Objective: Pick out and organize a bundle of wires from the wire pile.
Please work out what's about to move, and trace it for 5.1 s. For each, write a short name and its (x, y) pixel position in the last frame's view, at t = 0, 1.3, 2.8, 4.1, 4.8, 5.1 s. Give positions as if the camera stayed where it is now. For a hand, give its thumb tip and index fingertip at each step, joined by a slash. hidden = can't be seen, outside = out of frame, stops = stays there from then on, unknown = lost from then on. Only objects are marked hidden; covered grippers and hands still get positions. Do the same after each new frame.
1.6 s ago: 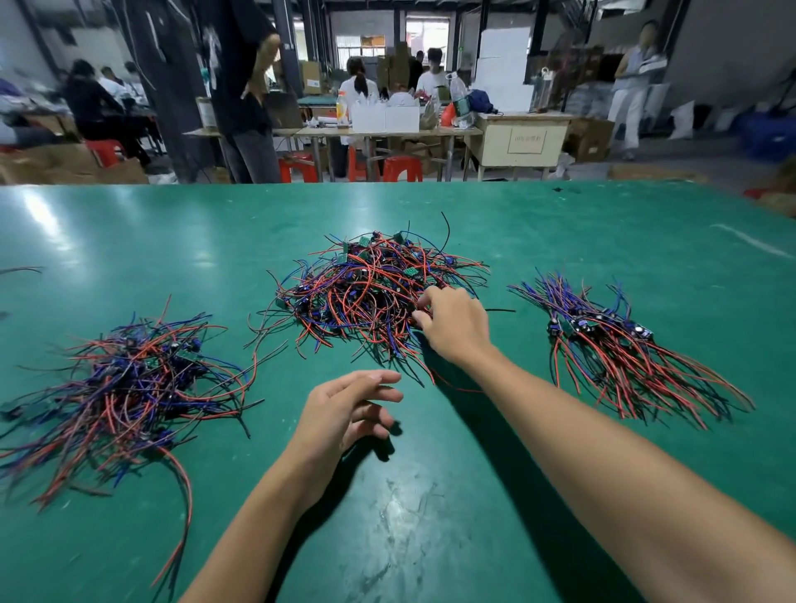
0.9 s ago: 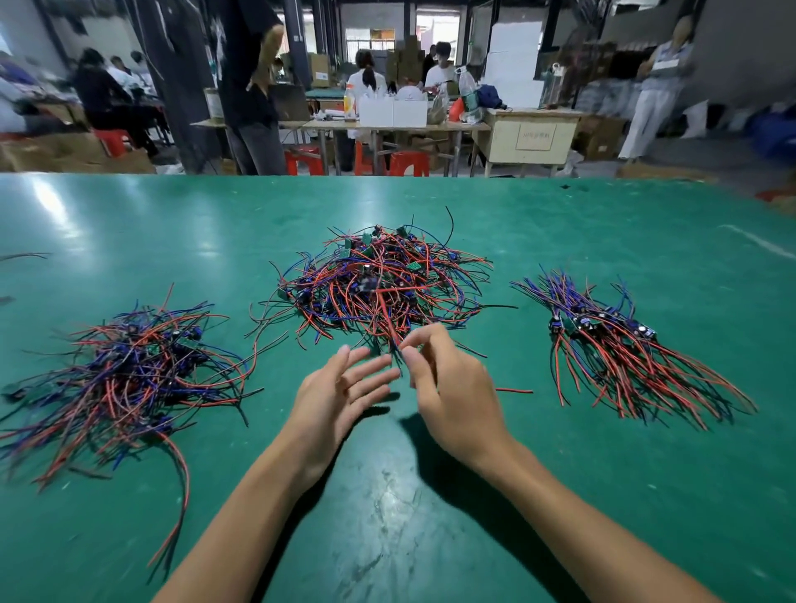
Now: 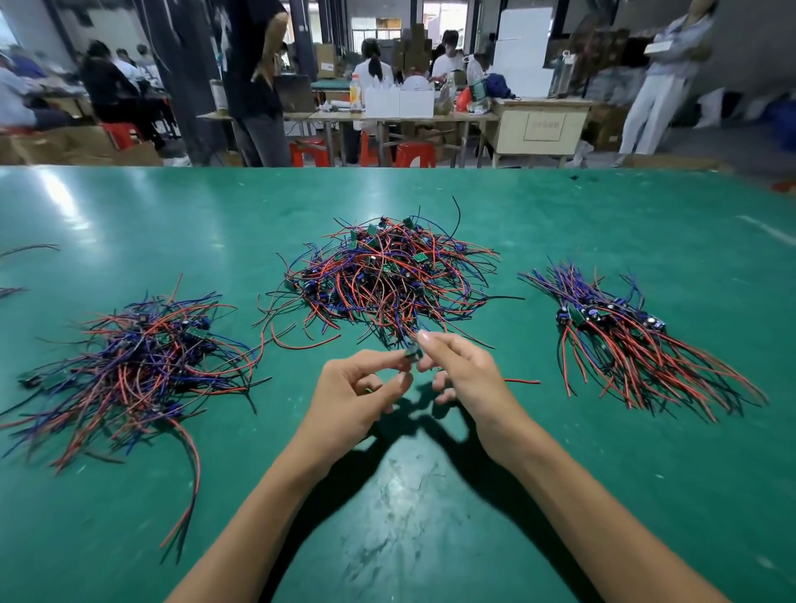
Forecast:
small circuit board with red, black and blue wires: (413, 354) (188, 260) hidden hidden hidden hidden
small circuit board with red, black and blue wires: hidden hidden (290, 291) (416, 338) (414, 326) (406, 323)
left hand: (407, 378)/(413, 357) (188, 276)/(178, 271) (306, 297)/(306, 305) (416, 333)/(417, 352) (416, 341)/(422, 321) (410, 326)/(423, 323)
right hand: (417, 333)/(409, 344) (415, 327)/(405, 318) (385, 396)/(385, 355) (427, 345)/(428, 320) (450, 344)/(425, 329) (445, 337)/(410, 340)

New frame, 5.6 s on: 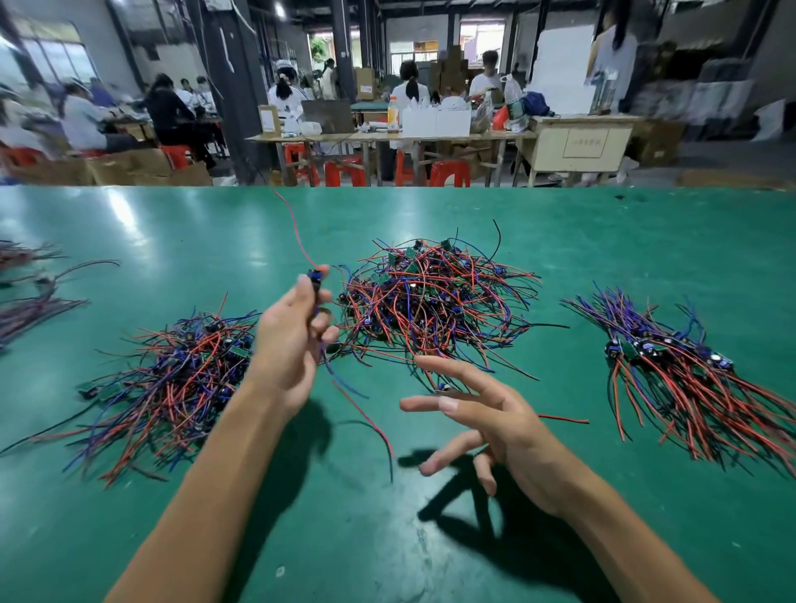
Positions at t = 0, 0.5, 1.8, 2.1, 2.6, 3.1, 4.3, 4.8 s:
small circuit board with red, black and blue wires: (315, 281) hidden hidden (244, 376) stops
small circuit board with red, black and blue wires: (333, 348) (333, 348) (333, 348) (335, 345) (349, 315) (464, 369) (489, 369) (490, 369)
left hand: (308, 279)/(331, 272) (326, 354)/(329, 336) (306, 340)/(302, 318) (341, 342)/(338, 331) (355, 317)/(343, 298) (462, 379)/(460, 361) (463, 384)/(480, 397) (464, 390)/(471, 425)
right hand: (439, 403)/(420, 357) (461, 408)/(471, 406) (456, 389)/(445, 400) (453, 393)/(443, 406) (442, 400)/(432, 414) (477, 351)/(455, 353) (501, 345)/(490, 341) (499, 349)/(489, 354)

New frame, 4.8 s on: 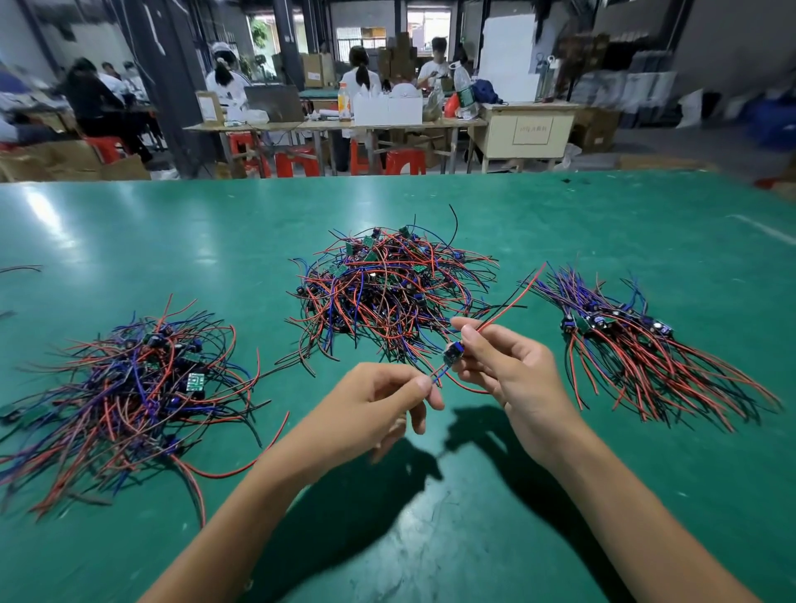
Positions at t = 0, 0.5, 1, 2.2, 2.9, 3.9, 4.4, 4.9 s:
small circuit board with red, black and blue wires: (454, 352) (435, 407) (424, 413) (422, 415) (388, 337) (438, 359) (448, 378) (438, 404)
left hand: (430, 375)/(439, 410) (444, 383)/(463, 395) (435, 396)/(437, 431) (439, 402)/(452, 413) (366, 325)/(387, 321) (437, 387)/(424, 339) (449, 407)/(450, 372) (436, 379)/(444, 390)
right hand: (463, 332)/(453, 337) (426, 367)/(412, 369) (432, 370)/(406, 379) (457, 338)/(427, 352) (395, 379)/(396, 374) (456, 334)/(448, 337) (453, 339)/(450, 347) (431, 360)/(435, 365)

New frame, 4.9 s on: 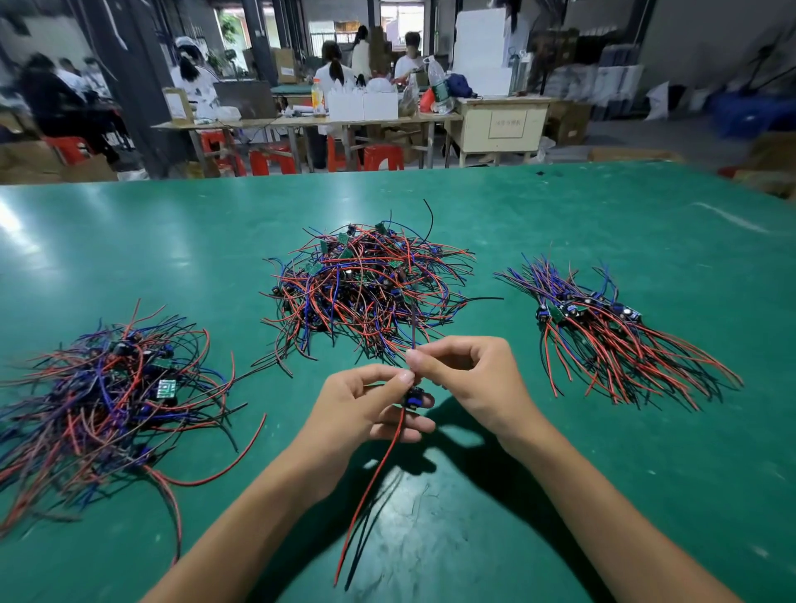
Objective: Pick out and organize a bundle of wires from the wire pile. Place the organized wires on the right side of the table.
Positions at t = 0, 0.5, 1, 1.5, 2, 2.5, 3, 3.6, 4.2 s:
small circuit board with red, black and blue wires: (414, 398) (409, 395) (403, 407) (406, 427) (411, 439) (411, 404) (485, 330) (572, 309) hidden
left hand: (412, 373)/(421, 384) (407, 373)/(418, 378) (408, 389)/(417, 399) (419, 410)/(421, 424) (430, 422)/(428, 436) (418, 381)/(429, 397) (407, 370)/(421, 363) (399, 380)/(414, 379) (403, 382)/(417, 385)
right hand: (406, 355)/(410, 359) (408, 349)/(400, 360) (403, 358)/(386, 368) (425, 351)/(407, 357) (466, 337)/(464, 337) (423, 336)/(401, 352) (491, 286)/(471, 290) (529, 278)/(547, 266) (503, 290)/(497, 274)

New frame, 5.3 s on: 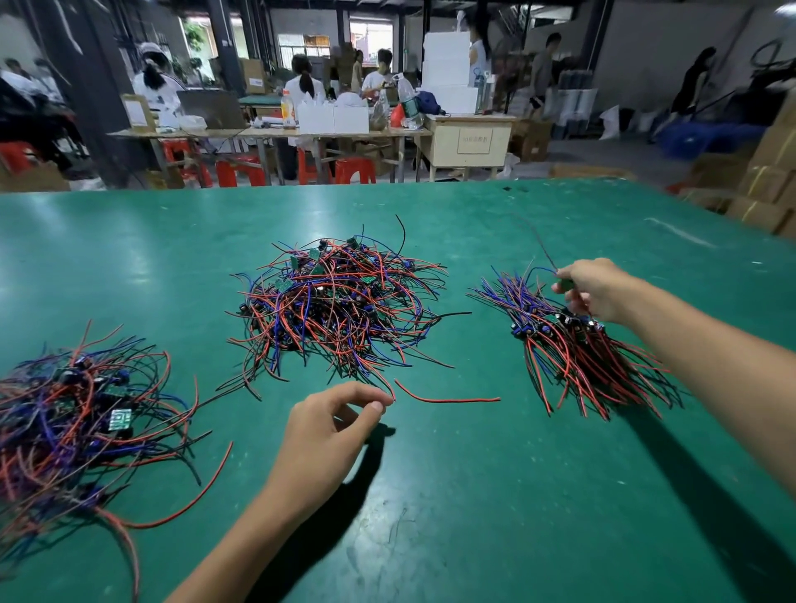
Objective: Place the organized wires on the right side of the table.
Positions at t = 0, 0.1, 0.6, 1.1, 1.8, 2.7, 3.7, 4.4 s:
small circuit board with red, black and blue wires: (565, 285) (565, 291) (565, 312) hidden hidden hidden hidden hidden
small circuit board with red, black and blue wires: hidden hidden hidden hidden (361, 369) (391, 390) hidden hidden
left hand: (381, 401)/(393, 404) (382, 401)/(394, 405) (383, 404)/(393, 408) (382, 405)/(395, 410) (336, 360)/(361, 372) (388, 413)/(398, 390) (187, 327)/(183, 292) (351, 376)/(351, 380)
right hand: (562, 278)/(556, 281) (551, 283)/(553, 279) (559, 288)/(568, 304) (443, 322)/(449, 323) (344, 422)/(351, 423) (394, 355)/(377, 359) (401, 390)/(406, 381) (366, 390)/(374, 366)

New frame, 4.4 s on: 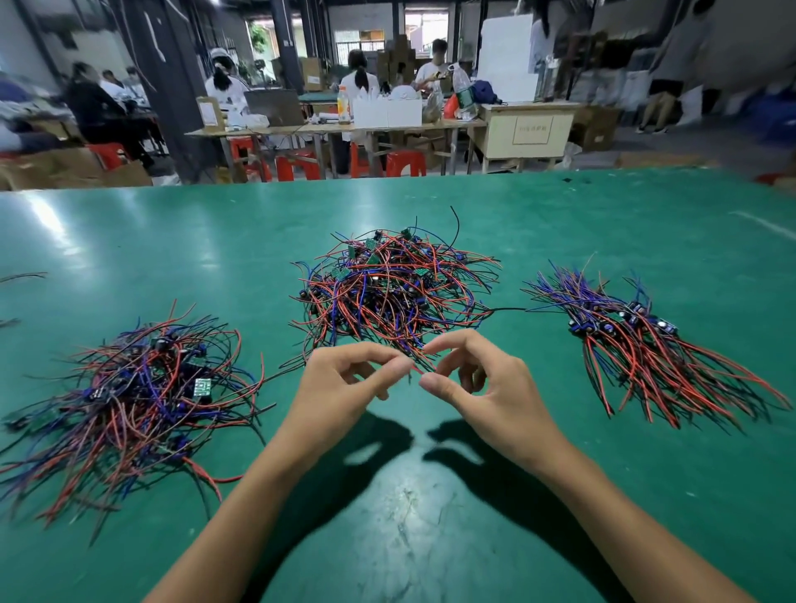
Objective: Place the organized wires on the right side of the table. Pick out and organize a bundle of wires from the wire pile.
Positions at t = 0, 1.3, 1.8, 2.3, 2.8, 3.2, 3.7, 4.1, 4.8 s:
small circuit board with red, black and blue wires: (417, 362) (411, 365) (406, 342) (429, 373) (421, 401) (416, 410) (412, 394) (421, 407) (419, 414)
left hand: (406, 361)/(406, 365) (423, 376)/(427, 359) (412, 355)/(416, 329) (429, 384)/(437, 339) (430, 390)/(433, 368) (435, 387)/(439, 397) (424, 368)/(425, 374) (436, 381)/(435, 379) (433, 383)/(442, 382)
right hand: (421, 376)/(429, 354) (511, 317)/(500, 326) (529, 300)/(520, 308) (443, 349)/(430, 346) (432, 359)/(442, 364) (431, 368)/(441, 379) (440, 359)/(441, 366) (438, 355)/(437, 361) (431, 364)/(416, 367)

